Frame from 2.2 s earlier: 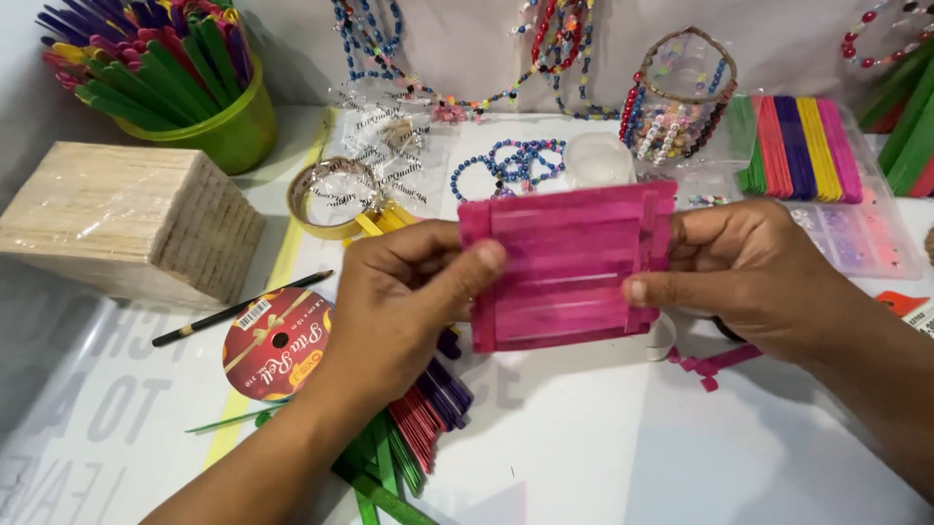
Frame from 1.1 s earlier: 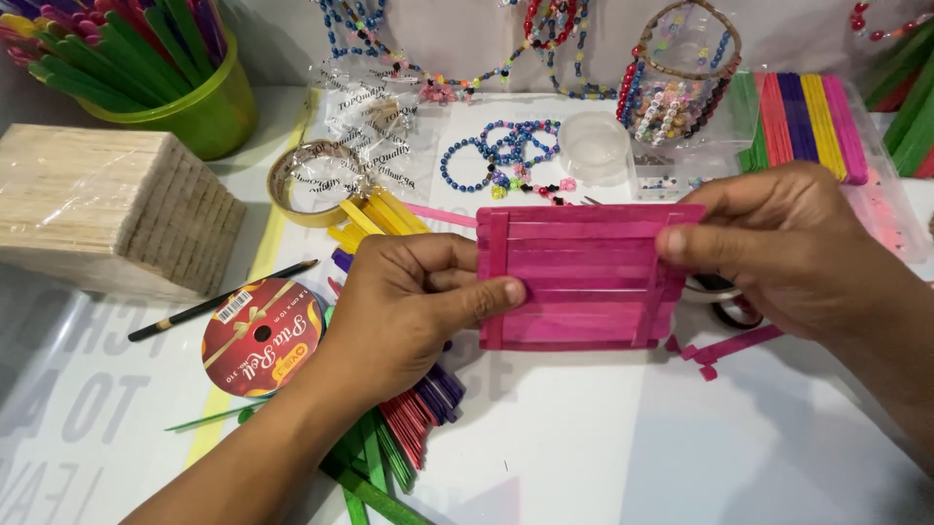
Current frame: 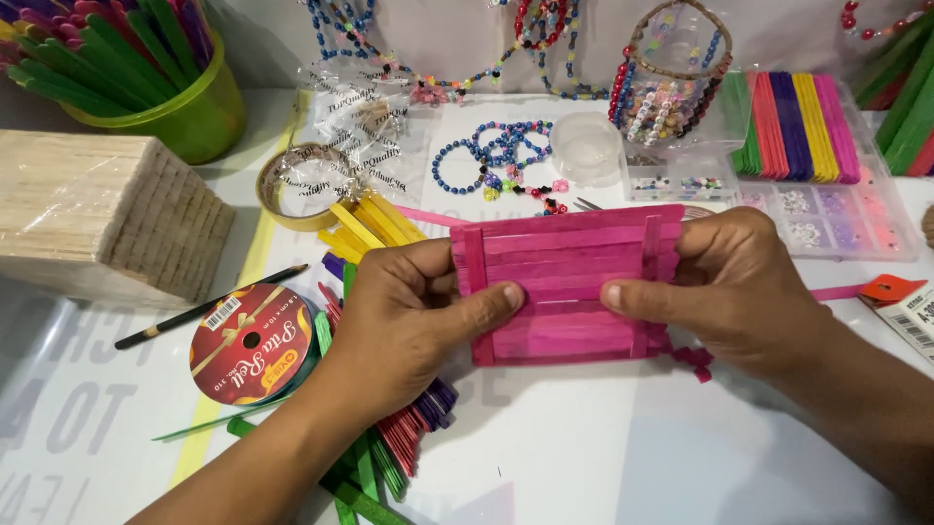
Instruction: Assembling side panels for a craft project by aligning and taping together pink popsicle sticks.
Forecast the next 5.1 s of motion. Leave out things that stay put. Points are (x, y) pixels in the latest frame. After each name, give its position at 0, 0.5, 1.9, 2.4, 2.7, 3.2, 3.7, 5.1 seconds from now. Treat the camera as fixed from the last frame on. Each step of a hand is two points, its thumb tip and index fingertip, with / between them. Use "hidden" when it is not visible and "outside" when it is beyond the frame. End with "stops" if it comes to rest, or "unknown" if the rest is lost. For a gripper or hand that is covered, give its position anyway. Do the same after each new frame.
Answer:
pink popsicle stick panel: (566, 286) (560, 299) (561, 204) (564, 267) (545, 262) (550, 267) (549, 229) (567, 219)
left hand: (518, 296)/(529, 259) (535, 300)/(560, 278) (511, 291)/(521, 293) (506, 287)/(502, 252) (519, 288)/(515, 251) (519, 297)/(497, 309) (499, 257)/(450, 318) (554, 327)/(548, 301)
right hand: (604, 303)/(593, 263) (590, 306)/(583, 282) (625, 275)/(622, 286) (611, 309)/(599, 258) (573, 312)/(577, 284) (579, 304)/(573, 276) (617, 265)/(633, 288) (569, 327)/(589, 327)

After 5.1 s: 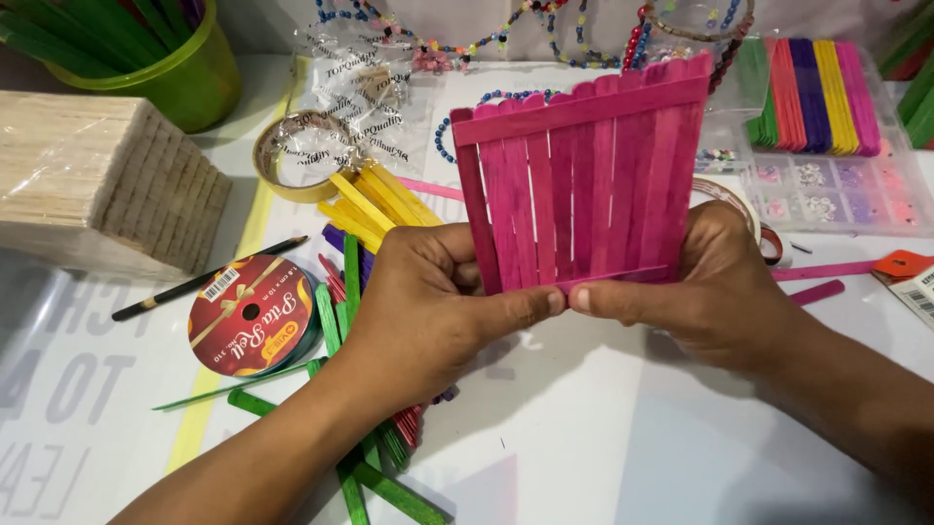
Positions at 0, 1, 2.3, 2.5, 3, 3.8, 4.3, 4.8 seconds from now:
pink popsicle stick panel: (578, 187) (560, 189) (574, 148) (567, 147) (576, 145) (572, 140) (578, 183) (590, 193)
left hand: (564, 298)/(557, 272) (561, 285)/(556, 294) (526, 261)/(530, 280) (523, 257)/(536, 271) (525, 257)/(523, 281) (519, 251)/(538, 252) (551, 297)/(540, 307) (564, 300)/(556, 306)
right hand: (578, 299)/(598, 299) (588, 293)/(596, 283) (643, 234)/(654, 253) (630, 236)/(642, 262) (638, 240)/(651, 265) (667, 223)/(658, 244) (600, 274)/(623, 295) (582, 295)/(591, 278)

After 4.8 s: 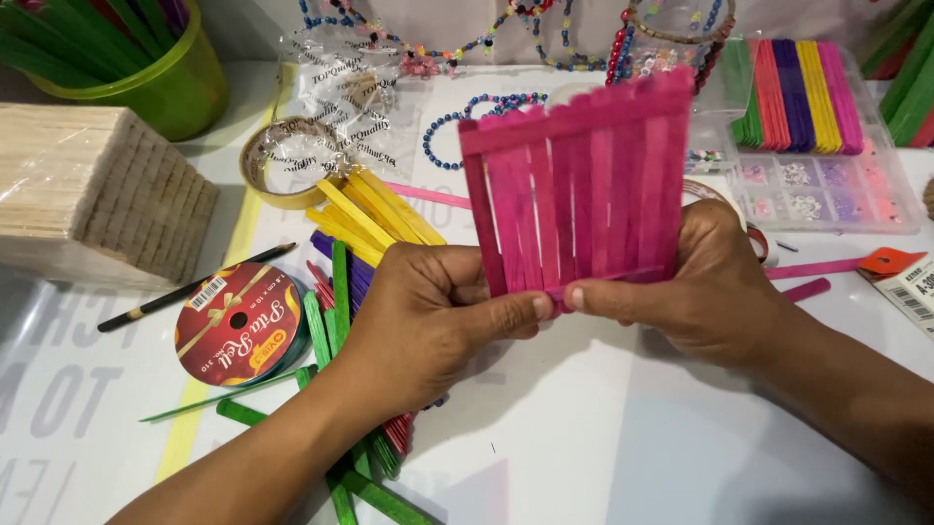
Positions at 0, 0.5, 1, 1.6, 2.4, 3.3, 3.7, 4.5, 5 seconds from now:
pink popsicle stick panel: (576, 197) (554, 181) (542, 172) (539, 170) (528, 234) (557, 182) (557, 186) (550, 263) (556, 272)
left hand: (552, 305)/(544, 310) (532, 293)/(507, 307) (524, 293)/(475, 310) (521, 288)/(525, 281) (544, 294)/(529, 302) (519, 278)/(517, 296) (529, 319)/(544, 267) (500, 284)/(506, 258) (507, 317)/(487, 315)
right hand: (571, 299)/(580, 281) (604, 274)/(611, 286) (615, 257)/(618, 267) (618, 248)/(642, 273) (572, 301)/(597, 320) (613, 271)/(621, 284) (634, 269)/(616, 247) (620, 259)/(609, 240) (598, 315)/(589, 293)

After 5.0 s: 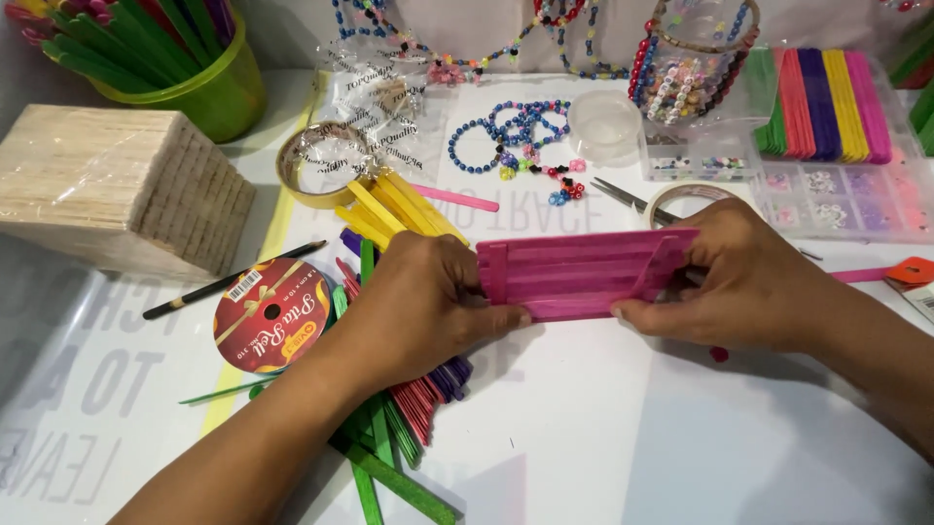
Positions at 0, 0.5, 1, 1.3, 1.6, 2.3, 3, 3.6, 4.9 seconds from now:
pink popsicle stick panel: (578, 274) (577, 280) (578, 273) (574, 317) (597, 372) (594, 383) (570, 288) (582, 246) (619, 352)
left hand: (529, 316)/(510, 314) (521, 315)/(479, 326) (525, 337)/(567, 294) (556, 299)/(544, 306) (588, 351)/(598, 343) (597, 346)/(607, 343) (543, 263)/(551, 252) (545, 272)/(558, 266) (549, 316)/(566, 255)
right hand: (619, 317)/(610, 296) (612, 321)/(599, 298) (651, 321)/(648, 324) (706, 193)/(685, 190) (624, 302)/(618, 308) (633, 327)/(629, 338) (656, 277)/(640, 263) (647, 274)/(639, 265) (670, 256)/(654, 234)

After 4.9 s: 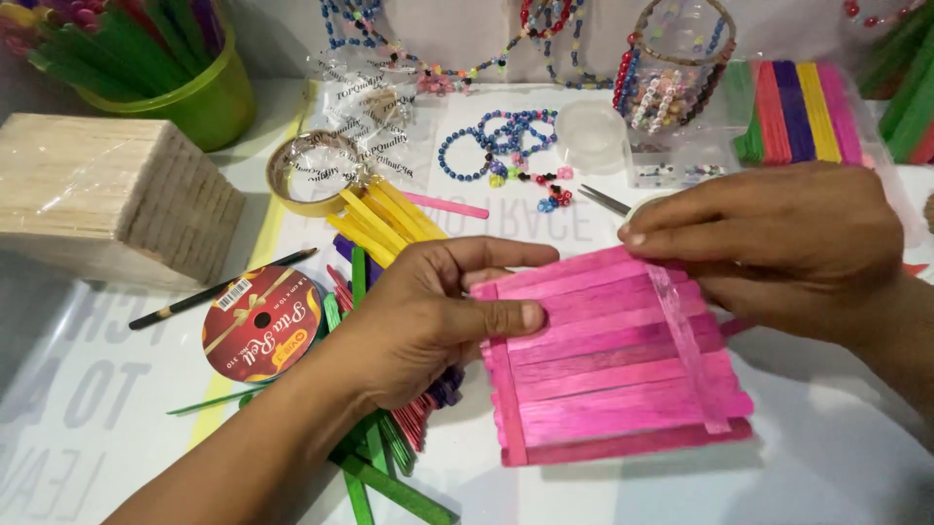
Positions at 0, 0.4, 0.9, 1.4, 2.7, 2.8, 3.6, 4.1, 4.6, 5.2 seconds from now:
pink popsicle stick panel: (607, 356) (572, 294) (547, 264) (564, 348) (582, 394) stops
left hand: (538, 322)/(555, 262) (529, 286)/(530, 225) (508, 254)/(505, 200) (522, 312)/(531, 273) (513, 336)/(536, 324) stops
right hand: (654, 262)/(639, 241) (651, 270)/(645, 251) (636, 294)/(624, 265) (692, 193)/(665, 197) (567, 387)/(522, 394) (575, 380)/(530, 388) (587, 378)/(560, 398) (604, 366)/(570, 387) (613, 369)/(588, 389) (631, 361)/(620, 391)

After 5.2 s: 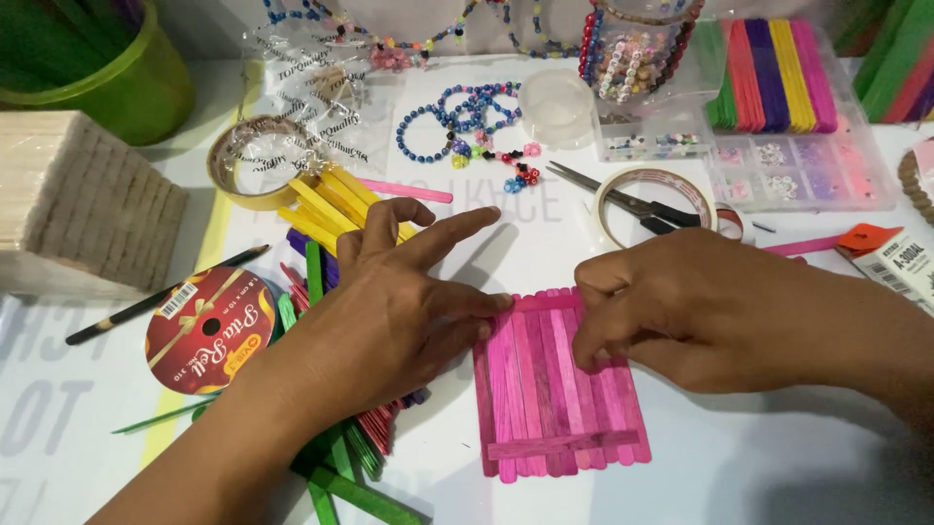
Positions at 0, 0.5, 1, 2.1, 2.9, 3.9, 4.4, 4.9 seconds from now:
pink popsicle stick panel: (559, 384) (558, 384) (561, 375) (509, 329) (500, 332) stops
left hand: (486, 325)/(511, 312) (483, 325)/(508, 316) (513, 372)/(505, 266) (141, 61)/(147, 28) (117, 62)/(115, 33) outside/(14, 31) (370, 264)/(311, 248) (322, 273)/(312, 242)
right hand: (606, 344)/(597, 376) (629, 352)/(608, 380) (631, 331)/(594, 282) (558, 280)/(549, 229) (740, 107)/(824, 116) (348, 484)/(374, 465) (421, 233)/(433, 202) (409, 185)/(407, 180)

